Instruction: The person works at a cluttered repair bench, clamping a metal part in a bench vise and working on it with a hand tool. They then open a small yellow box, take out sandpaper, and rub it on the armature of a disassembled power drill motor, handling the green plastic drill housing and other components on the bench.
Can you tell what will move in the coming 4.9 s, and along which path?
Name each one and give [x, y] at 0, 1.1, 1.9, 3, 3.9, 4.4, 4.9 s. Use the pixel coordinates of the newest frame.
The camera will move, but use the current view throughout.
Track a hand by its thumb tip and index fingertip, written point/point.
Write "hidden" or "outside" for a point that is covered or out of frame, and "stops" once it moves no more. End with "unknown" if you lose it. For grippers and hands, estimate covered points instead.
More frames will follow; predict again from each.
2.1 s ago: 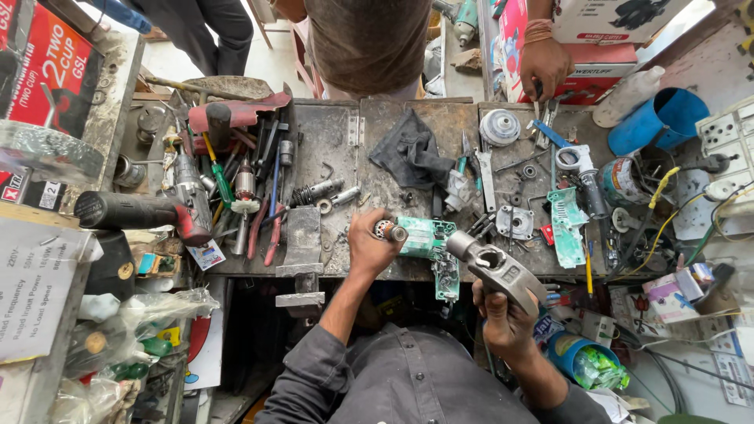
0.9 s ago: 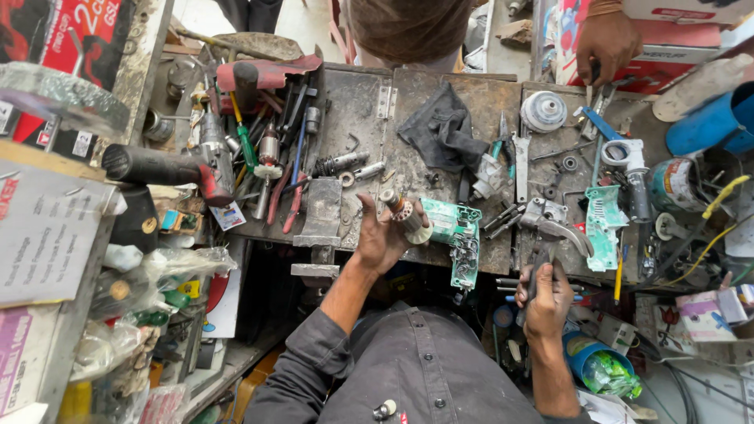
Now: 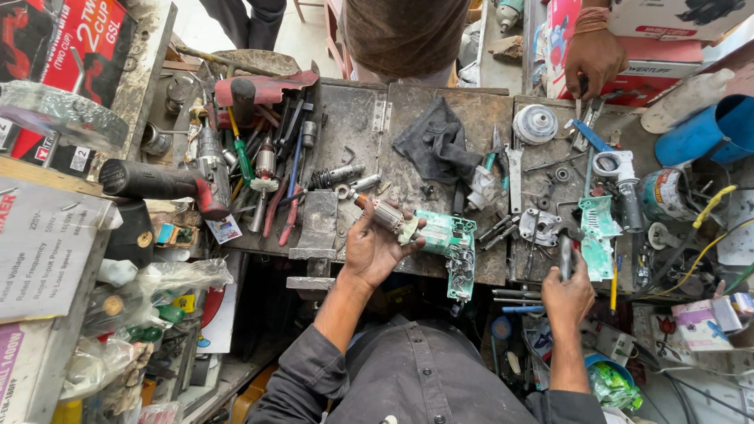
motor armature with pale fan: [388, 217] [299, 252] [259, 280] [266, 255] [259, 253] [265, 249] [277, 254]
claw hammer: [565, 253] [562, 231] [558, 245] stops
yellow-green screwdriver: hidden [390, 229] [390, 229] [361, 304] [348, 301] [342, 300] [286, 304]
left hand: [366, 201]/[393, 204] [298, 255]/[305, 239] [264, 285]/[257, 265] [279, 262]/[271, 242] [267, 260]/[263, 242] [275, 257]/[269, 239] [291, 266]/[282, 246]
right hand: [556, 270]/[575, 252] [553, 251]/[576, 230] [434, 248]/[433, 239] [369, 310]/[378, 307] [341, 311]/[350, 307] [340, 308]/[350, 300] [283, 290]/[270, 305]

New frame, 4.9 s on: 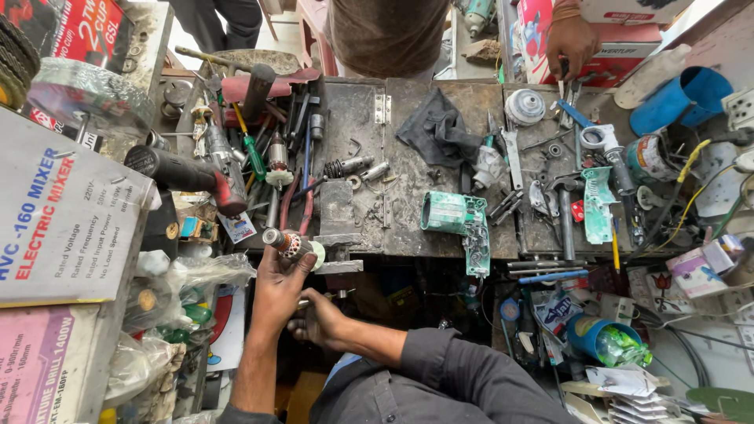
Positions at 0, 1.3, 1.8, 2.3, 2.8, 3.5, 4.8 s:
motor armature with pale fan: [296, 247] [287, 239] [285, 241] [295, 237] [307, 232] [314, 243] [321, 256]
yellow-green screwdriver: [302, 304] [362, 289] [359, 287] stops
left hand: [312, 258]/[299, 240] [306, 245]/[293, 228] [301, 244]/[290, 228] [312, 243]/[301, 229] [324, 237]/[310, 217] [332, 252]/[319, 236] [339, 262]/[319, 239]
right hand: [297, 291]/[285, 307] [374, 306]/[367, 314] [357, 298]/[352, 295] [357, 292]/[351, 278] [360, 287]/[355, 269] [354, 284]/[357, 280] [353, 290]/[347, 278]

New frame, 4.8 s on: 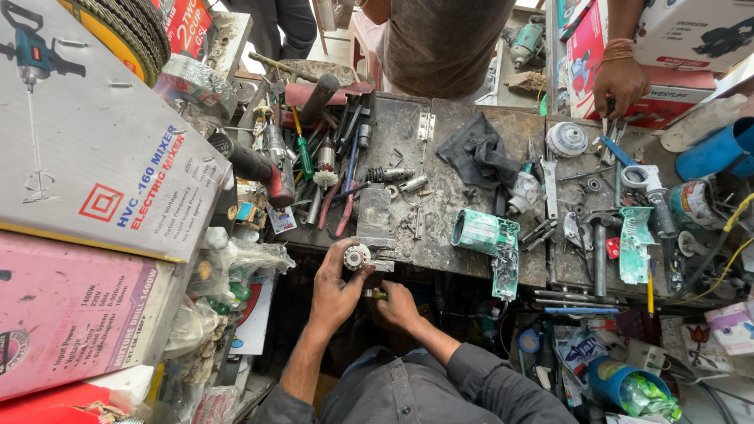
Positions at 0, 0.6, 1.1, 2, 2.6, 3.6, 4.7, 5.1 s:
motor armature with pale fan: [356, 258] [360, 256] [360, 252] [362, 248] [360, 249] [356, 246] [322, 225] [337, 234]
yellow-green screwdriver: [378, 294] [387, 294] [395, 295] [395, 294] [395, 294] [383, 288] [366, 289] [332, 293]
left hand: [372, 266]/[356, 242] [373, 266]/[358, 240] [374, 263]/[360, 236] [373, 260]/[361, 230] [374, 260]/[362, 230] [370, 259]/[359, 230] [338, 234]/[331, 220] [353, 244]/[343, 224]
right hand: [377, 297]/[371, 285] [333, 280]/[319, 285] [394, 300]/[380, 316] [330, 274]/[319, 283] [386, 295]/[384, 310] [389, 294]/[385, 282] [351, 281]/[352, 286] [329, 275]/[315, 296]

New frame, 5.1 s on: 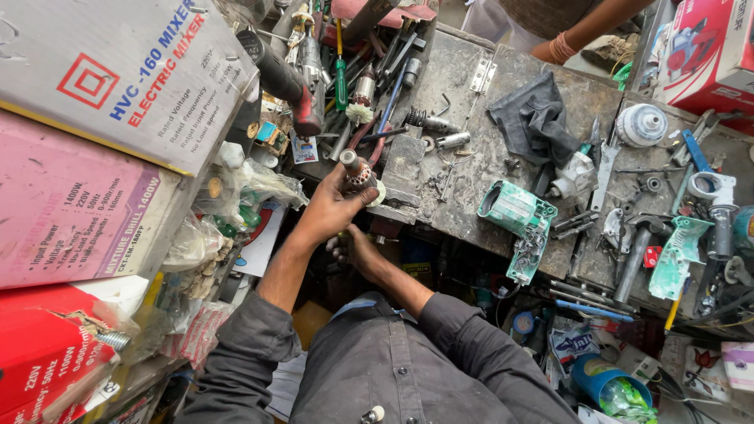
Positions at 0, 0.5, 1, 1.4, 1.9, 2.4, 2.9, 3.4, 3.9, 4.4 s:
motor armature with pale fan: [360, 178] [376, 193] [376, 195] [378, 196] [381, 196] [379, 196] [370, 194] [371, 187] [375, 189] [379, 192]
claw hammer: [636, 253] [636, 253] [636, 253] [636, 253] [636, 253] [636, 253] [636, 253] [633, 242] [649, 233] [594, 193]
yellow-green screwdriver: [343, 237] [360, 241] [400, 248] [397, 246] [403, 249] [451, 208] [459, 208] stops
left hand: [376, 192]/[370, 168] [386, 214]/[382, 178] [389, 214]/[382, 179] [391, 213]/[383, 177] [394, 212]/[383, 176] [393, 212]/[380, 179] [385, 207]/[374, 180] [389, 203]/[371, 166] [392, 204]/[376, 169] [393, 206]/[381, 175]
right hand: [342, 217]/[325, 234] [354, 226]/[338, 244] [402, 260]/[393, 269] [402, 262]/[394, 267] [402, 263]/[406, 266] [437, 222]/[451, 220] [505, 252]/[506, 246] [619, 244]/[644, 246] [633, 229]/[649, 239] [586, 212]/[581, 204]

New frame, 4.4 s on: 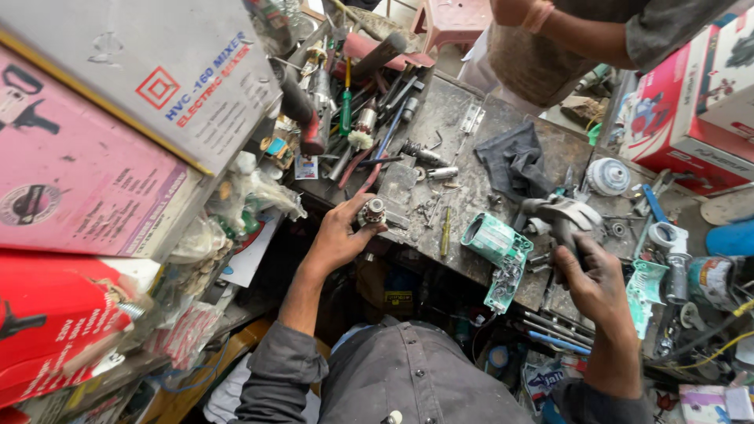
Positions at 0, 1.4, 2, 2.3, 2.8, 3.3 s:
motor armature with pale fan: [372, 213] [374, 212] [375, 213] [375, 213] [350, 182] [373, 189]
claw hammer: [563, 231] [398, 201] [408, 186] [400, 193] [508, 182] [591, 268]
left hand: [384, 228]/[375, 199] [388, 228]/[377, 195] [387, 232]/[377, 199] [387, 230]/[380, 203] [359, 195]/[360, 173] [350, 187]/[385, 173]
right hand: [557, 249]/[553, 241] [421, 215]/[409, 183] [433, 212]/[425, 186] [418, 215]/[407, 182] [511, 211]/[503, 185] [581, 276]/[594, 267]

